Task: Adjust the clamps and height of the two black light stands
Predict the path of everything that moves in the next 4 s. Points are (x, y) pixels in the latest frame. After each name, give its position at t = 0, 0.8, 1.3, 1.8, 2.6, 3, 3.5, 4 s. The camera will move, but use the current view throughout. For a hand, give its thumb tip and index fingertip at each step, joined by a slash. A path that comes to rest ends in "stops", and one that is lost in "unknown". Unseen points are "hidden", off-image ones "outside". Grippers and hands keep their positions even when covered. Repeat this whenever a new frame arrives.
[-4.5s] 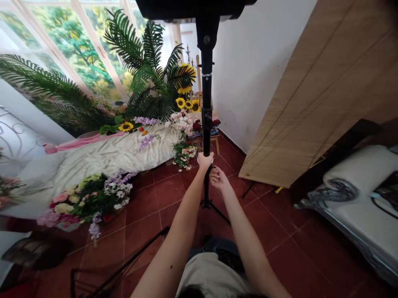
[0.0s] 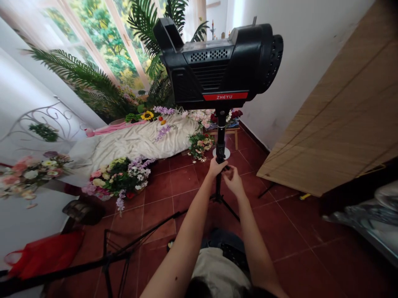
black light stand with ZHEYU studio light: (220, 149) (220, 150) (220, 150) (220, 149) (221, 152) (229, 152) (229, 152) hidden
left hand: (229, 163)/(224, 161) (228, 163)/(224, 160) (228, 163)/(224, 160) (228, 163)/(224, 160) (226, 164)/(221, 159) (185, 208)/(188, 207) outside outside
right hand: (223, 174)/(228, 168) (227, 168)/(227, 175) (229, 167)/(228, 172) (230, 169)/(234, 170) (227, 168)/(234, 171) (226, 170)/(224, 174) (73, 241)/(80, 245) outside

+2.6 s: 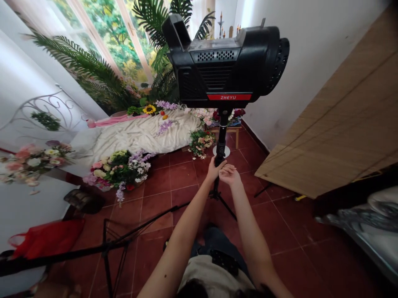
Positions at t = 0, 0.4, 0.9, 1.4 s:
left hand: (226, 162)/(220, 157) (183, 202)/(186, 201) (74, 281)/(82, 279) outside
right hand: (226, 166)/(233, 169) (224, 168)/(222, 171) (77, 226)/(83, 230) outside

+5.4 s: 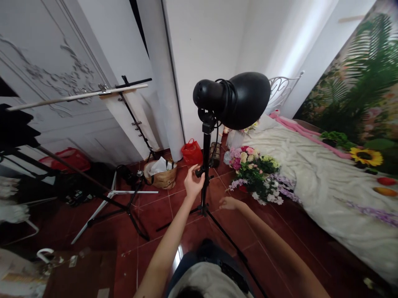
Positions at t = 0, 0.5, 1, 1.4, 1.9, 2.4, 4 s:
black light stand with dome lamp: (205, 166) (205, 165) (205, 162) (206, 152) (206, 142) (208, 144) (209, 143)
left hand: (204, 175)/(198, 166) (211, 179)/(209, 176) (208, 178)/(207, 178) (211, 179)/(207, 175) (211, 168)/(208, 173) stops

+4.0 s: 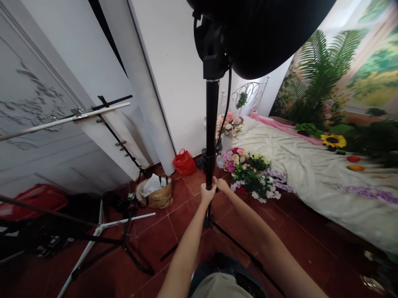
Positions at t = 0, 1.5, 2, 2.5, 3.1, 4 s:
black light stand with dome lamp: (210, 157) (211, 159) (212, 154) (257, 236) hidden hidden
left hand: (216, 185)/(214, 189) (216, 187)/(214, 190) (219, 197)/(212, 191) unknown
right hand: (212, 176)/(212, 175) (234, 242)/(231, 241) outside unknown

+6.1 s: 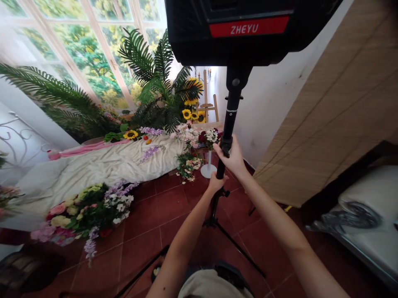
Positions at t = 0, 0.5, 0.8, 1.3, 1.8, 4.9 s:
right hand: (215, 147)/(221, 139) (230, 192)/(232, 190) (228, 194)/(227, 195) (228, 191)/(227, 199) (229, 191)/(227, 197) outside

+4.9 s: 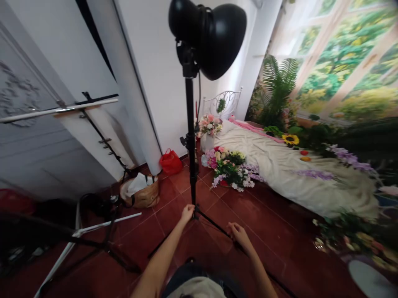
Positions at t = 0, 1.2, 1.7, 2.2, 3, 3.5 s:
left hand: (196, 208)/(194, 208) (197, 167)/(196, 170) stops
right hand: (230, 223)/(229, 229) (192, 167)/(193, 167) (196, 169)/(197, 172) (195, 170)/(196, 173) (201, 165)/(201, 162) (185, 142)/(187, 141)

